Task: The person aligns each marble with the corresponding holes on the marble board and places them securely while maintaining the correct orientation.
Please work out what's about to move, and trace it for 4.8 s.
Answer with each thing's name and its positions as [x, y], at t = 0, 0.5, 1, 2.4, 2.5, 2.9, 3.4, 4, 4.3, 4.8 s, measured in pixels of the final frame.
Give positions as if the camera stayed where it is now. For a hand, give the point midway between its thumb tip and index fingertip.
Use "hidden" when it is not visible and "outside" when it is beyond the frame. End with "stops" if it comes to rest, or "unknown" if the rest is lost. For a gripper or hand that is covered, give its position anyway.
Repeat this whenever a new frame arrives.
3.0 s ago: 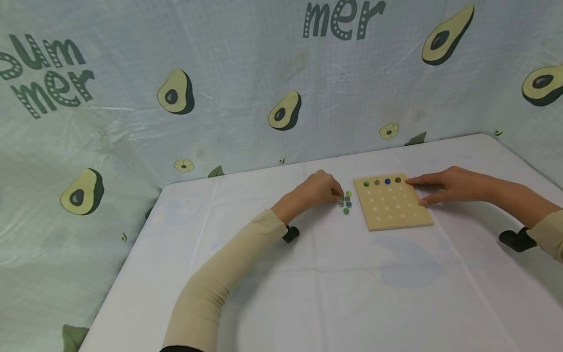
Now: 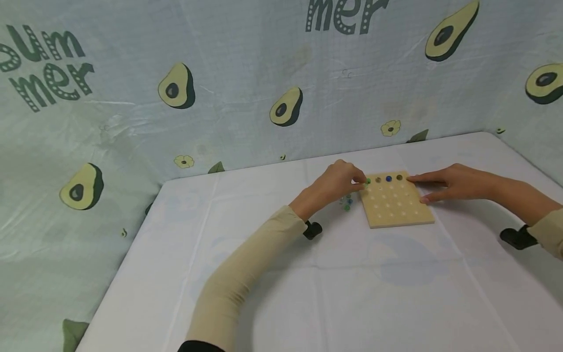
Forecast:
left hand: [361, 186] [365, 184] [362, 184] [366, 186] [365, 186] [348, 185] [344, 190] stops

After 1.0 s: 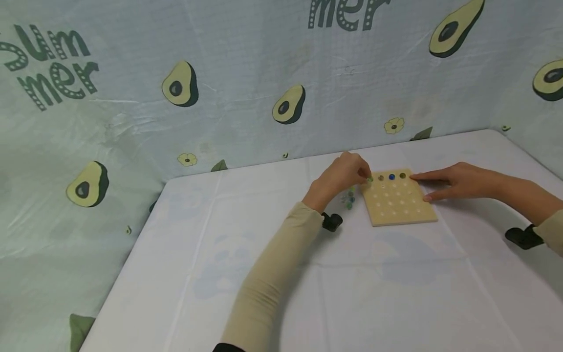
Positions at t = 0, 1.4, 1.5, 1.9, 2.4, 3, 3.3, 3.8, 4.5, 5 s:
yellow glass marble: [352, 189] [352, 189] [352, 189] [352, 189] [352, 189] [352, 189] [352, 189] [351, 188] [354, 177] [358, 176]
left hand: [365, 182] [368, 184] [368, 185] [350, 183] [347, 188] [350, 190] [350, 191] [350, 190] [351, 179] [354, 177]

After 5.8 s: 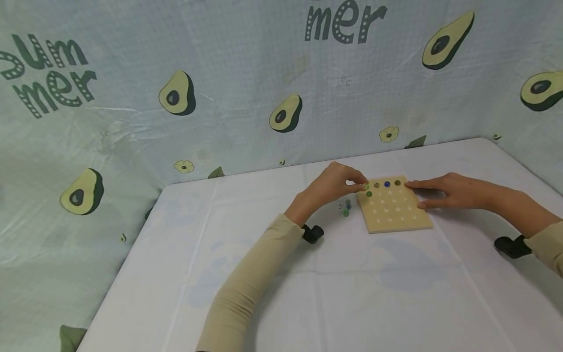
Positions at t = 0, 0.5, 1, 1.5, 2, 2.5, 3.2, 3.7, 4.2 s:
yellow glass marble: [366, 186] [368, 185] [375, 186] [375, 186] [376, 186] [380, 185] [379, 185] [380, 190] [381, 192]
left hand: [362, 187] [364, 188] [372, 188] [371, 187] [372, 186] [377, 188] [375, 187] [378, 191] [378, 192]

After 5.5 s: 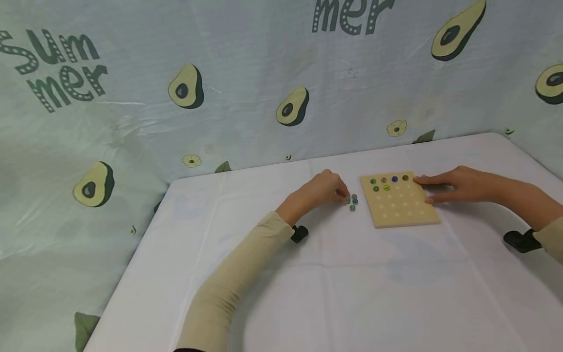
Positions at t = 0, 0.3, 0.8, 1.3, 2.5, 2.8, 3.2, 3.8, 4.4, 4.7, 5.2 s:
clear marble with orange swirl: [347, 200] [347, 200] [345, 197] [348, 192] [365, 185] [372, 185] [382, 184] [386, 184] [391, 181] stops
left hand: [343, 200] [344, 201] [342, 197] [343, 193] [362, 187] [368, 187] [378, 185] [382, 185] [387, 182] stops

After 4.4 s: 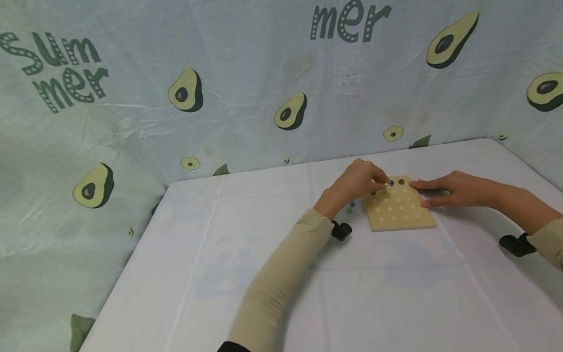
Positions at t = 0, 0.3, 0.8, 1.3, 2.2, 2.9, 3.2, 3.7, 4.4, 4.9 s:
left hand: [383, 186] [386, 186] [387, 185] [388, 186] [392, 190] [356, 189] [344, 195] [345, 200] [348, 202] [348, 195]

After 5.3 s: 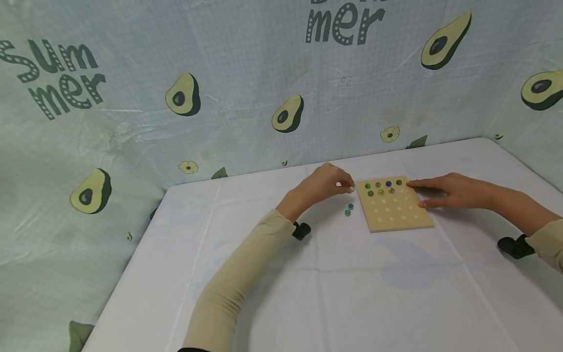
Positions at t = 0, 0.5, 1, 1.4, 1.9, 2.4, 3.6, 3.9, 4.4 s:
clear marble with pale swirl: [352, 189] [357, 187] [369, 187] [376, 186] [388, 187] [396, 186] [402, 185] [404, 186] hidden
left hand: [348, 191] [353, 189] [365, 189] [372, 189] [385, 189] [393, 189] [398, 188] [402, 189] [401, 184]

